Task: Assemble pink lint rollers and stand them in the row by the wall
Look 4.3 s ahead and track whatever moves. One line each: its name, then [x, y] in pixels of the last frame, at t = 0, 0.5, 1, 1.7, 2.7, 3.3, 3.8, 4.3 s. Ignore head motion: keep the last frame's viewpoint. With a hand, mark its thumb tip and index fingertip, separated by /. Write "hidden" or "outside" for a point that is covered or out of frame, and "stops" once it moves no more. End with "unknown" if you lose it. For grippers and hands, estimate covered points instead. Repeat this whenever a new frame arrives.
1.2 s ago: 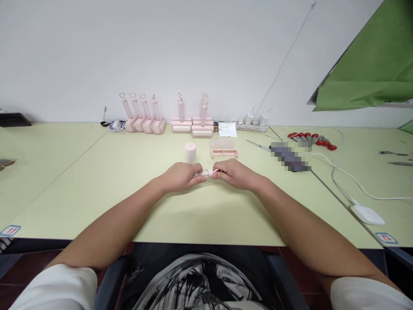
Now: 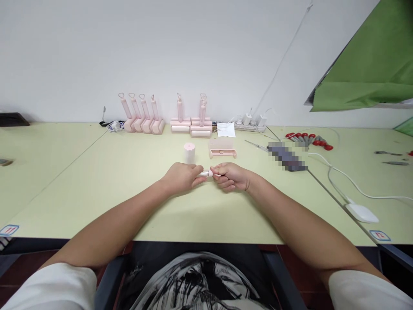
clear tube handle: [204, 174] [209, 154] [241, 145] [243, 149] stops
pink heart-loop end cap: [211, 173] [226, 155] [248, 152] [245, 159] hidden [245, 157] stops
white adhesive roll: [190, 153] [190, 153] [190, 153] [189, 155] [183, 152] [194, 158] [197, 158] [200, 158]
pink roller housing: [223, 153] [223, 153] [223, 153] [223, 153] [215, 156] [219, 151] [207, 154] hidden
left hand: [205, 179]/[196, 177] [200, 167]/[196, 147] [187, 154]/[184, 145] [188, 154]/[186, 144] [189, 153]/[183, 147] [199, 158]/[187, 143] [201, 156]/[191, 148] [205, 158]/[191, 146]
right hand: [206, 169]/[218, 177] [225, 150]/[231, 159] [247, 149]/[248, 158] [245, 155]/[249, 160] [222, 158]/[222, 155] [217, 160]/[216, 158] [210, 155]/[207, 165] unknown

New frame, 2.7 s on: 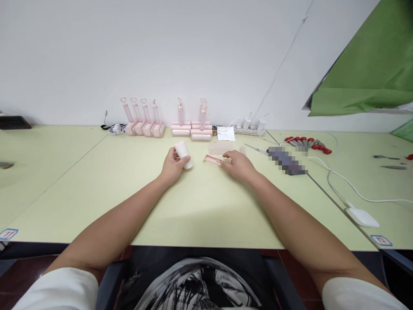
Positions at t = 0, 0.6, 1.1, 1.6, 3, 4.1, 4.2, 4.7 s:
white adhesive roll: [184, 156] [194, 161] [198, 162] [201, 162] [206, 173] stops
pink roller housing: [216, 160] [218, 156] [207, 160] hidden [212, 182] [217, 177] stops
left hand: [190, 157]/[183, 150] [199, 161]/[187, 146] [202, 159]/[192, 151] [206, 162]/[191, 149] [213, 171]/[212, 161] [222, 184]/[207, 156] [221, 183]/[208, 157] [221, 183]/[210, 158]
right hand: [222, 161]/[222, 159] [217, 164]/[216, 161] [210, 158]/[207, 169] unknown

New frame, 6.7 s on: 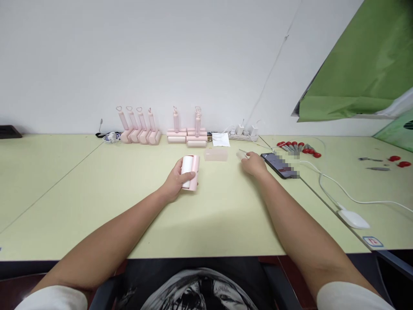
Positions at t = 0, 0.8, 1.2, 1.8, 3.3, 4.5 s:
clear tube handle: [243, 155] [204, 170] [201, 175] [201, 177] [200, 172] [182, 176]
white adhesive roll: [187, 171] [178, 169] [180, 171] [180, 174] [179, 168] [185, 148]
pink roller housing: [195, 172] [186, 170] [188, 173] [188, 176] [187, 170] [183, 155]
left hand: [196, 173]/[192, 158] [187, 167]/[185, 157] [189, 169]/[186, 160] [190, 170]/[186, 162] [190, 165]/[184, 154] [189, 161]/[189, 164]
right hand: [241, 158]/[244, 154] [212, 174]/[206, 171] [210, 177]/[202, 176] [206, 180]/[201, 179] [206, 174]/[200, 174] [209, 166]/[208, 159]

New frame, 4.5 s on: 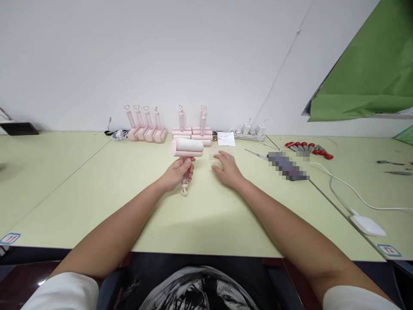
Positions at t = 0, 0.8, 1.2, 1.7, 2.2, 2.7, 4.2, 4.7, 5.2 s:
clear tube handle: [186, 173] [188, 169] [187, 171] [188, 174] [190, 174] [184, 187] [179, 124] stops
pink heart-loop end cap: [185, 189] hidden hidden hidden hidden [172, 196] [179, 113] stops
white adhesive roll: [190, 146] [200, 161] [199, 163] [202, 166] [204, 168] [206, 168] hidden hidden hidden
pink roller housing: [187, 153] [194, 166] [194, 167] [196, 170] [198, 172] [200, 173] [182, 137] stops
translucent roller cover: [219, 153] [219, 157] [223, 151] [212, 161] [210, 165] [208, 167] [182, 142] stops
left hand: [193, 159]/[193, 163] [193, 169]/[189, 175] [192, 171]/[191, 175] [194, 174]/[192, 178] [195, 176]/[193, 180] [199, 172]/[199, 180] [182, 138]/[179, 137] [162, 122]/[159, 124] [163, 125]/[155, 124]
right hand: [213, 165]/[213, 158] [223, 163]/[225, 153] [222, 161]/[223, 153] [215, 172]/[213, 162] [213, 175]/[210, 165] [209, 173]/[203, 165] [209, 170]/[206, 172] [208, 173]/[206, 174] [207, 173]/[205, 173]

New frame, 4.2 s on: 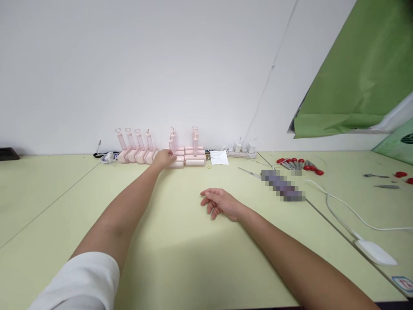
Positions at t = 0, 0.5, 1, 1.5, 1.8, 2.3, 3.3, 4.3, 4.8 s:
pink lint roller: [152, 155] [152, 155] [154, 156] [155, 164] [156, 170] [198, 199] [204, 189] [204, 187] [204, 204]
pink lint roller: [143, 156] [144, 156] [145, 156] [145, 162] [146, 166] [188, 195] [163, 181] [165, 189] [165, 189]
translucent roller cover: hidden hidden hidden hidden [158, 174] [201, 206] [205, 198] [203, 194] [209, 212]
left hand: [176, 159]/[173, 158] [156, 144]/[152, 146] [157, 147]/[149, 145] unknown
right hand: [204, 194]/[202, 196] [204, 197]/[201, 198] [203, 198]/[201, 198] [203, 198]/[200, 197] [201, 198]/[200, 196] [200, 200]/[201, 182] [205, 198]/[205, 181] [206, 196]/[208, 177] [214, 195]/[214, 177]

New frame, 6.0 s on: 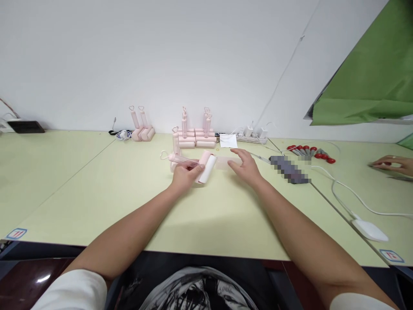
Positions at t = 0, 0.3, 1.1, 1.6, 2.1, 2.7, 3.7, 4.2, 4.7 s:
pink lint roller: [203, 166] [208, 168] [209, 181] [203, 190] [204, 185] [200, 183] [199, 183] [199, 184] [208, 185]
white adhesive roll: [208, 169] [215, 171] [215, 178] [206, 182] [207, 177] [204, 175] [203, 174] [203, 173] [214, 168]
left hand: [205, 165]/[203, 166] [209, 168]/[209, 166] [204, 169]/[203, 162] [198, 179]/[194, 178] [202, 167]/[199, 169] [204, 165]/[200, 167] [204, 163]/[199, 168] [201, 163]/[197, 168] [203, 169]/[200, 169]
right hand: [228, 163]/[228, 152] [213, 169]/[213, 162] [212, 176]/[207, 171] [204, 185]/[198, 180] [204, 178]/[200, 174] [202, 177]/[198, 174] [201, 176]/[198, 174] [202, 173]/[201, 175] [215, 162]/[212, 164]

